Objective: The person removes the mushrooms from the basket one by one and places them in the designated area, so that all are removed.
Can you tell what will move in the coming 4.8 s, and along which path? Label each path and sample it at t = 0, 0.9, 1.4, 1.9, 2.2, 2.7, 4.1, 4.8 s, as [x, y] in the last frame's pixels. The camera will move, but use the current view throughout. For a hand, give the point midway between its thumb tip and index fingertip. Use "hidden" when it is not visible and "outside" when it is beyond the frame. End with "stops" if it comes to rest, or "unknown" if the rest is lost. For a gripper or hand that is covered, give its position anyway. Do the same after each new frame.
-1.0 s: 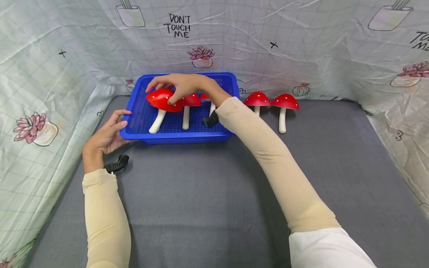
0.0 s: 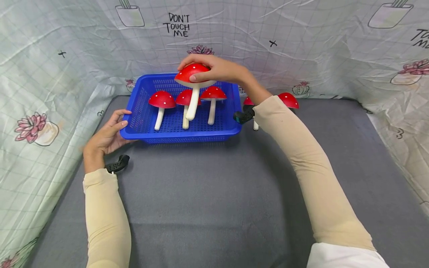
red-capped toy mushroom with white stem: [196, 86] [222, 86] [230, 91] [250, 97] [255, 101] [262, 107] [271, 116] [283, 118]
right hand: [183, 74] [210, 70] [222, 77] [241, 84] [248, 88] [256, 96] [265, 107] [277, 108]

